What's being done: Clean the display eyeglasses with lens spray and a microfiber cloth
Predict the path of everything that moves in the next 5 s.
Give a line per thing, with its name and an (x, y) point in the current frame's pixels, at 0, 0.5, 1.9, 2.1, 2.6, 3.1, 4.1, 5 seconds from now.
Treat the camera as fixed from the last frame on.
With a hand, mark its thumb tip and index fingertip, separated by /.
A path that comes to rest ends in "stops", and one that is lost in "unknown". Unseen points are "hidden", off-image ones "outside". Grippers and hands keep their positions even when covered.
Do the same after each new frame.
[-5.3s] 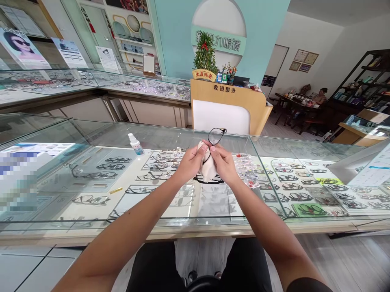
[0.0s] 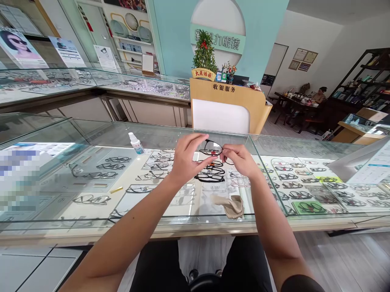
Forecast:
black-framed eyeglasses: (218, 151) (223, 117) (225, 79) (226, 79) (230, 81) (229, 84) stops
left hand: (217, 156)/(208, 136) (215, 125)/(198, 104) (216, 88)/(192, 73) (216, 90)/(196, 72) (219, 91)/(201, 79) (220, 92)/(200, 82) (223, 97)/(204, 80) (223, 96)/(204, 81)
right hand: (223, 150)/(223, 162) (244, 115)/(237, 110) (242, 97)/(252, 86) (245, 98)/(254, 81) (248, 95)/(257, 80) (247, 98)/(252, 87) (242, 101)/(250, 91) (247, 99)/(256, 85)

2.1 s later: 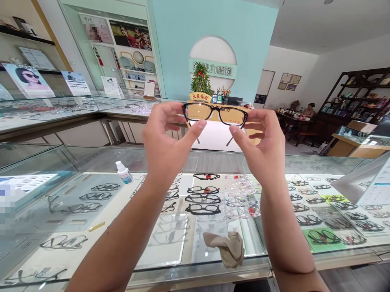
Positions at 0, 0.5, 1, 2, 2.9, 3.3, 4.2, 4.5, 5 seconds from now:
black-framed eyeglasses: (215, 113) (219, 113) (218, 116) (219, 117) (221, 116) (223, 117) (219, 115) (217, 115) (211, 117)
left hand: (205, 124)/(185, 107) (208, 124)/(191, 112) (210, 125)/(189, 116) (213, 129)/(192, 115) (213, 128)/(194, 115) (214, 128)/(195, 115) (210, 127)/(188, 108) (209, 128)/(190, 109) (211, 127)/(185, 108)
right hand: (235, 130)/(244, 113) (238, 126)/(247, 112) (238, 129)/(243, 117) (234, 131)/(241, 120) (239, 130)/(246, 116) (240, 130)/(248, 112) (239, 132)/(246, 110) (241, 130)/(246, 111) (239, 131)/(239, 117)

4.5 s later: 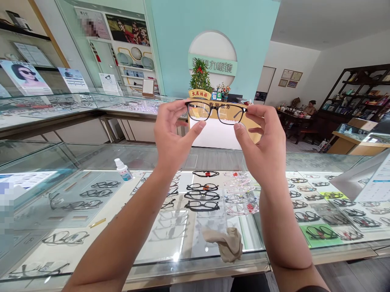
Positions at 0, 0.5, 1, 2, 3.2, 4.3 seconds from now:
left hand: (207, 125)/(187, 105) (209, 124)/(182, 104) (210, 125)/(173, 102) (206, 119)/(175, 107) (215, 121)/(178, 99) (211, 129)/(186, 109)
right hand: (239, 127)/(244, 107) (236, 127)/(237, 114) (245, 115)/(237, 119) (243, 114)/(238, 129) (244, 113)/(241, 109) (246, 113)/(239, 118)

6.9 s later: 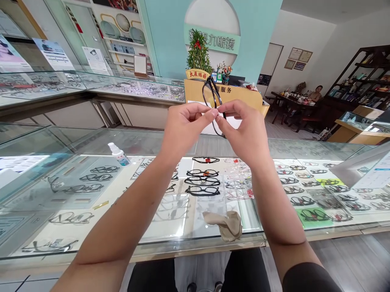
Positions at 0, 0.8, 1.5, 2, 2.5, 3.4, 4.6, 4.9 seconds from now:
black-framed eyeglasses: (216, 108) (200, 162) (204, 167) stops
black eyeglasses with red tag: (206, 160) (206, 160) (206, 160) (210, 160) (212, 154) (210, 96) (194, 103) (201, 101)
left hand: (220, 110)/(214, 117) (207, 161)/(205, 161) (199, 166)/(202, 166) (204, 162)/(204, 161) (212, 152)/(209, 150) (216, 106)/(202, 111) (197, 109)/(189, 115) (206, 112)/(198, 116)
right hand: (213, 114)/(215, 114) (223, 124)/(229, 131) (223, 128)/(228, 131) (227, 132)/(233, 135) (223, 132)/(228, 137) (212, 117)/(227, 111) (247, 103)/(248, 94) (232, 108)/(221, 102)

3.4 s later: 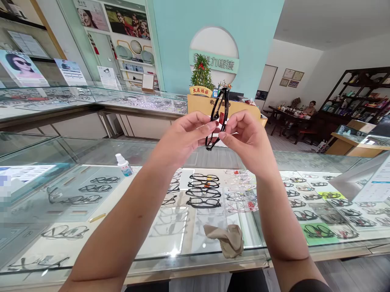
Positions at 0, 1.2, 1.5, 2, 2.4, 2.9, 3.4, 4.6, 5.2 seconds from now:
black eyeglasses with red tag: (218, 119) (205, 124) (211, 124) (218, 125) (199, 110) (222, 124) (221, 191) (238, 169) (210, 186)
small lens spray bottle: (124, 165) (124, 165) (124, 165) (124, 165) (124, 165) (124, 165) (124, 165) (170, 151) (189, 171)
left hand: (221, 125)/(209, 128) (204, 126)/(196, 131) (212, 128)/(204, 131) (218, 129)/(210, 132) (202, 109)/(192, 117) (226, 132)/(209, 131) (207, 162)/(203, 159) (175, 142)/(174, 149) (187, 152)/(194, 172)
right hand: (218, 133)/(230, 128) (247, 121)/(248, 115) (234, 126)/(225, 121) (218, 132)/(217, 121) (219, 132)/(224, 135) (210, 146)/(209, 132) (208, 174)/(207, 163) (227, 163)/(222, 158) (212, 171)/(205, 175)

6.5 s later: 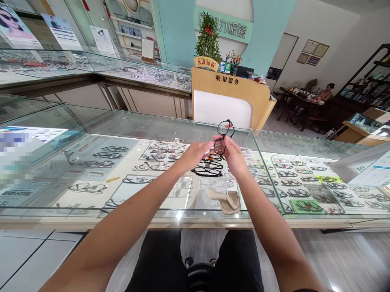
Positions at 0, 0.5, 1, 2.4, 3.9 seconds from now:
black eyeglasses with red tag: (223, 137) (223, 137) (223, 137) (237, 132) (222, 140)
beige microfiber cloth: (226, 201) (226, 201) (226, 201) (212, 165) (202, 144)
small lens spray bottle: (209, 148) (165, 119) (125, 130) (127, 136) (127, 136)
left hand: (214, 142)/(207, 156) (175, 119)/(173, 127) (147, 118)/(143, 117) (214, 157)/(211, 157) (203, 131)/(200, 137)
right hand: (224, 135)/(214, 141) (226, 136)/(214, 139) (227, 135)/(214, 140) (240, 129)/(228, 133) (225, 137)/(215, 144)

